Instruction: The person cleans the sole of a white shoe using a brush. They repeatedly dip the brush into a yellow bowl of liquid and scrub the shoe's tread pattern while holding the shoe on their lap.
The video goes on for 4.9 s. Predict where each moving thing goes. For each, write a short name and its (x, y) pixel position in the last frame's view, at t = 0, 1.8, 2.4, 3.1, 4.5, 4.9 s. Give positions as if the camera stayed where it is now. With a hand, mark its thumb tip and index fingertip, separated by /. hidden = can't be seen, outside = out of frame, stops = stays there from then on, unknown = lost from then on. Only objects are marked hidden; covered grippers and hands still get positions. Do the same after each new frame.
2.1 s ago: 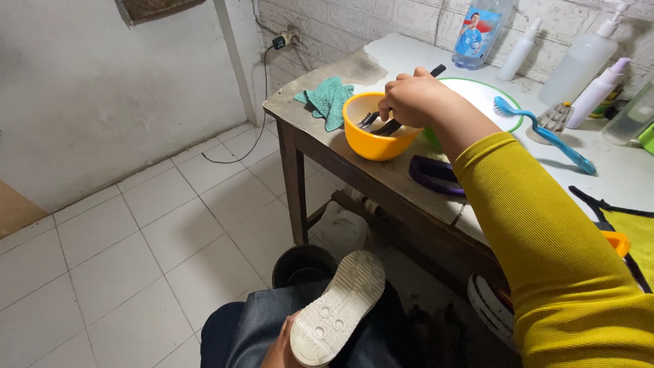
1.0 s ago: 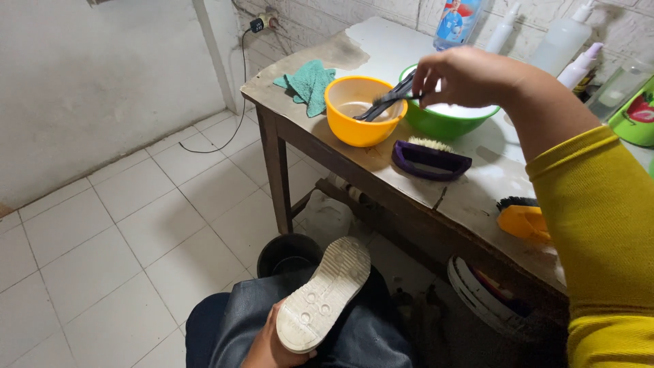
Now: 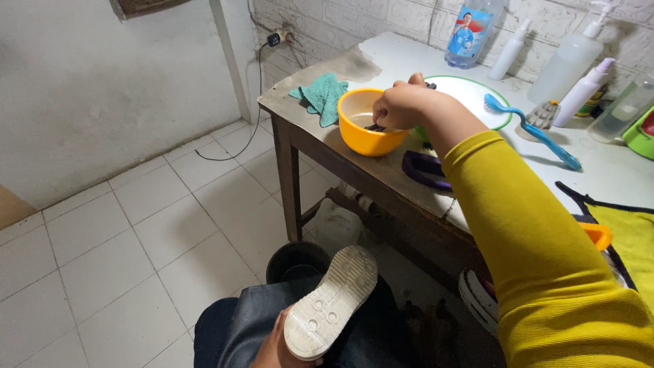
slim black brush: (396, 110) hidden (360, 276) (350, 304) (337, 307) (346, 276)
left hand: (323, 352)/(324, 299) outside/(306, 312) outside/(313, 310) outside/(319, 313) outside/(314, 317) outside/(315, 316)
right hand: (378, 118)/(376, 126) (352, 179)/(354, 180) (345, 278)/(358, 285) (325, 303)/(342, 317) (312, 313)/(330, 321) (325, 282)/(335, 292)

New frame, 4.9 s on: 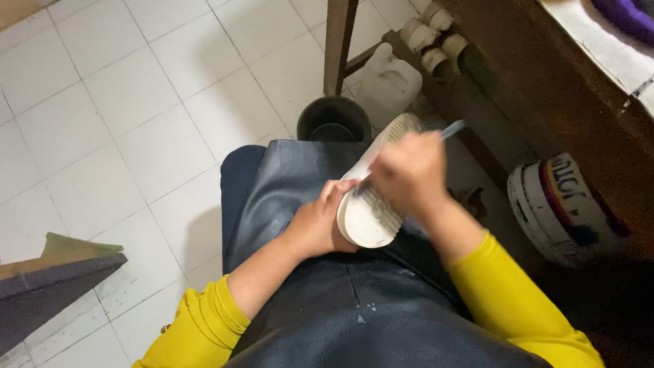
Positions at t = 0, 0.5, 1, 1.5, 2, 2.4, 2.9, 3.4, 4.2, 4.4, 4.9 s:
white shoe: (374, 186) (384, 172) (379, 185) (378, 175) (381, 179) stops
slim black brush: (409, 157) (392, 191) (425, 150) (399, 177) (409, 191) (415, 183) (406, 206) (438, 182) (445, 194) (424, 218) (462, 212)
right hand: (379, 159)/(389, 174) (361, 192)/(377, 206) (380, 162)/(397, 171) (370, 170)/(386, 185) (372, 187)/(389, 205) (387, 178)/(398, 196) (380, 194)/(393, 209) (404, 183)/(413, 198) (415, 188)/(423, 206) (400, 208)/(408, 230) (420, 205)/(431, 235)

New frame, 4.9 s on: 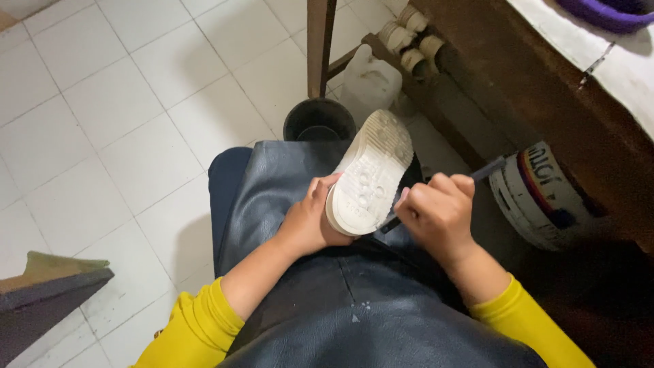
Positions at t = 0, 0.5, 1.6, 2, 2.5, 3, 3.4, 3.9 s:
slim black brush: (442, 195) (417, 200) (412, 188) (404, 196) (430, 168) (411, 172) (429, 153) (384, 185)
right hand: (403, 192)/(415, 220) (391, 193)/(405, 208) (380, 186)/(396, 199) (384, 184)/(400, 201) (399, 166)/(411, 178) (385, 172)/(397, 181) (393, 155)/(403, 161) (363, 172)/(380, 185)

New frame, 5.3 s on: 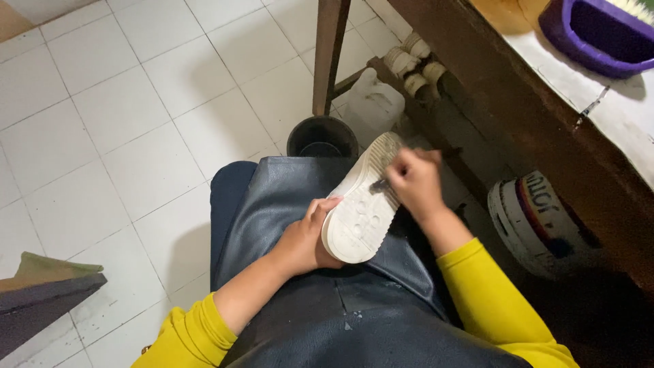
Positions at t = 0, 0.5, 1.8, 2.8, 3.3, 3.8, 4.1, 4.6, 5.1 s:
slim black brush: (415, 169) (381, 199) (383, 197) (400, 188) (402, 184) (432, 167) (440, 167) (392, 201) (432, 171)
left hand: (342, 266)/(340, 204) (344, 266)/(341, 206) (344, 266)/(342, 206) (342, 267)/(340, 206) (328, 274)/(330, 211) stops
right hand: (381, 170)/(395, 180) (359, 189)/(375, 201) (360, 188)/(373, 198) (373, 184)/(385, 191) (377, 180)/(389, 189) (396, 167)/(407, 177) (407, 163)/(416, 173) (373, 194)/(388, 201) (404, 167)/(414, 179)

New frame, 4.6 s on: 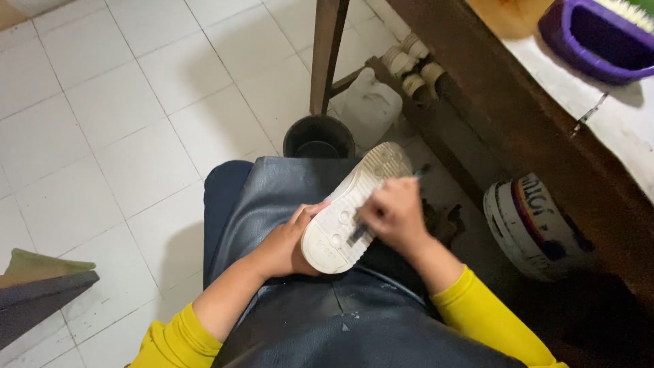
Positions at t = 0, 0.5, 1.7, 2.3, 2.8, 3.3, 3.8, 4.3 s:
slim black brush: (388, 203) (429, 174) (401, 220) (438, 187) (383, 225) (434, 176) (423, 196) (428, 196)
right hand: (369, 196)/(384, 204) (401, 170)/(411, 183) (376, 213)/(391, 231) (405, 184)/(412, 197) (364, 212)/(378, 229) (408, 170)/(417, 184) (398, 189)/(410, 205) (407, 189)/(414, 204)

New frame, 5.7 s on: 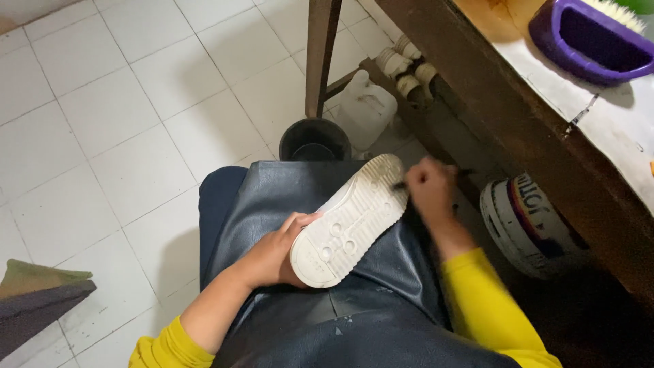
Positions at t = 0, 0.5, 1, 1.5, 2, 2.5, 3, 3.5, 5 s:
white shoe: (348, 221) (346, 223) (346, 221) (346, 225) (347, 225) (351, 221) (350, 221) (348, 228) (331, 244)
slim black brush: (433, 179) (404, 186) (402, 171) (400, 165) (394, 157) (423, 141) (416, 154) (448, 162) (437, 161)
left hand: (308, 291)/(318, 218) (311, 289)/(318, 218) (309, 289)/(319, 219) (310, 289)/(319, 220) (315, 285)/(321, 216) (313, 288)/(319, 217) (312, 285)/(319, 217) (303, 285)/(313, 219) (285, 295)/(298, 233)
right hand: (410, 172)/(418, 184) (381, 181)/(393, 189) (379, 170)/(390, 177) (373, 167)/(383, 175) (376, 156)/(381, 164) (400, 138)/(406, 144) (405, 149)/(412, 155) (431, 159)/(441, 172) (415, 155)/(424, 168)

